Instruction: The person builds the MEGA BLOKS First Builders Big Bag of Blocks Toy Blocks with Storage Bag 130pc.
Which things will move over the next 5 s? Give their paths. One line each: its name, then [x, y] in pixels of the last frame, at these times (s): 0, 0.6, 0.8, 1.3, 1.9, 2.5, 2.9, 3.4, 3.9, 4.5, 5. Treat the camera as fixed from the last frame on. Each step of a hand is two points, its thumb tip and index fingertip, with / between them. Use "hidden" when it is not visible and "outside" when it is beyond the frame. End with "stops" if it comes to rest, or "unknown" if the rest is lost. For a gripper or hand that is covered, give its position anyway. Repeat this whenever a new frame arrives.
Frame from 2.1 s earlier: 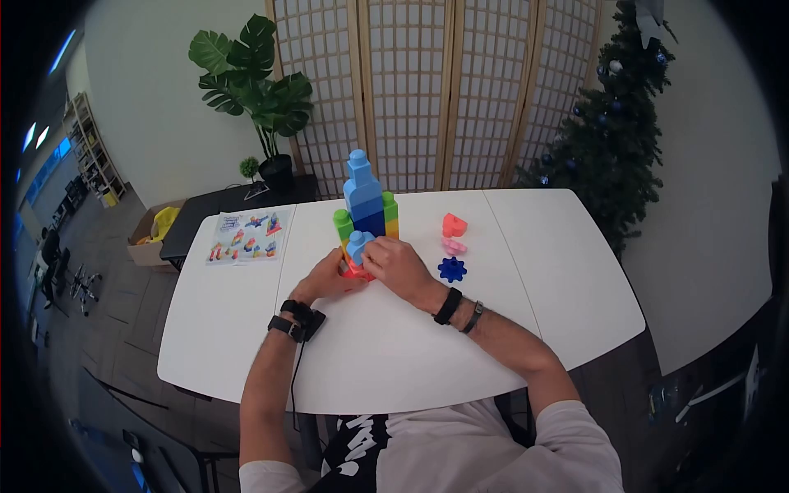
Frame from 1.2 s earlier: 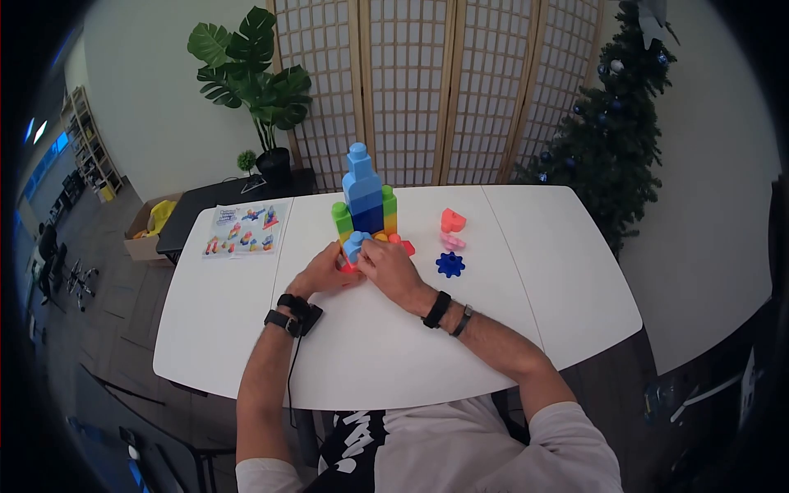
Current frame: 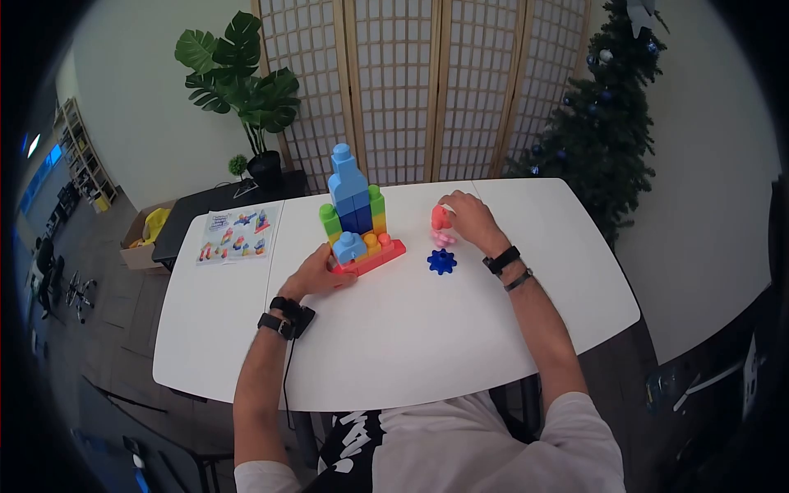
small coral block: [441, 217] [430, 208] [390, 219] [377, 235] stops
dark blue gear piece: [441, 261] [441, 261] [441, 261] [441, 261] [441, 261] [433, 265] [388, 256] [350, 261] [351, 261] [349, 259] [356, 260]
right hand: [453, 211]/[442, 203] [427, 214]/[437, 197] [385, 228]/[400, 207] [372, 246]/[374, 221] [445, 229]/[439, 224] [445, 257]/[438, 250] [403, 266]/[407, 256] [362, 272]/[373, 262] [361, 271]/[372, 264] [368, 269]/[367, 265] [390, 243]/[412, 259]

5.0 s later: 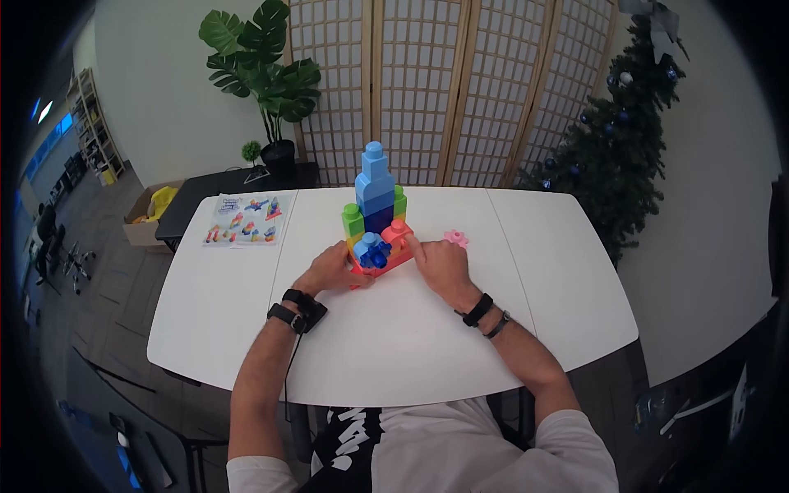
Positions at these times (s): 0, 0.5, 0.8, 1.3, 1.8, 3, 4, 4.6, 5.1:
multicolored block tower with red base: [376, 213] [376, 213] [376, 212] [376, 212] [376, 211] [376, 214] [406, 220] stops
small light blue block: [369, 246] [368, 246] [367, 246] [368, 246] [369, 245] [374, 245] [388, 248] stops
small coral block: [396, 233] [397, 235] [396, 233] [396, 232] [396, 231] [396, 228] [419, 248] stops
pink gear piece: [455, 239] [449, 247] [417, 247] [409, 243] [408, 242] [409, 234] [424, 259] stops
left hand: [371, 280]/[358, 254] [365, 278]/[361, 253] [367, 280]/[364, 251] [371, 280]/[360, 255] [369, 279]/[364, 245] [379, 276]/[375, 246] [384, 280]/[392, 239] [391, 281]/[394, 247] [392, 278]/[393, 246]
right hand: [406, 242]/[425, 260] [454, 243]/[458, 237] [417, 257]/[426, 246] [409, 257]/[415, 247] [408, 254]/[414, 243] [410, 236]/[418, 241] [425, 279]/[415, 241] [424, 277]/[422, 251] [426, 274]/[416, 240]

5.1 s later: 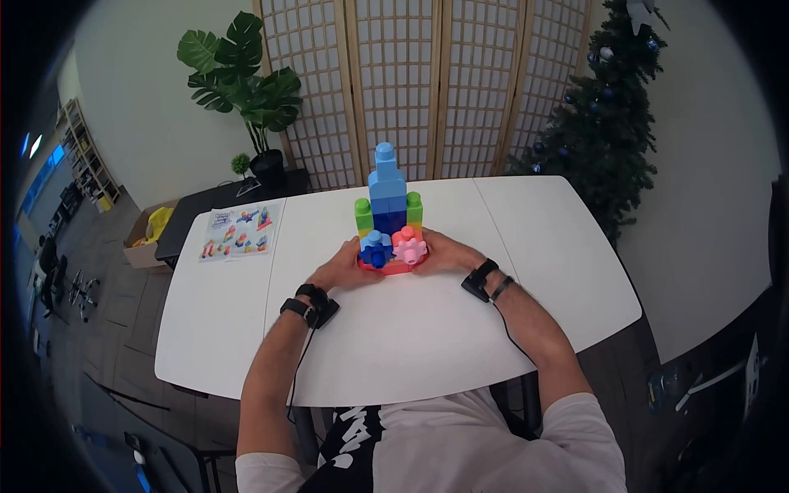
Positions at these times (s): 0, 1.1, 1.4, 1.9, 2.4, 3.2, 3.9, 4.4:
small black remote: [133, 441] [133, 441] [133, 441] [133, 441] [133, 441] hidden hidden [94, 339]
left hand: [382, 276]/[381, 244] [379, 276]/[379, 240] [380, 279]/[375, 243] [341, 308]/[335, 261] [286, 310]/[283, 276] [128, 398]/[105, 396] [126, 416]/[123, 418] [91, 345]/[87, 338]
right hand: [416, 269]/[404, 236] [414, 268]/[410, 244] [415, 270]/[408, 239] [439, 272]/[430, 245] [468, 302]/[460, 280] [485, 325]/[478, 307] [485, 326]/[477, 308] [477, 319]/[469, 301]

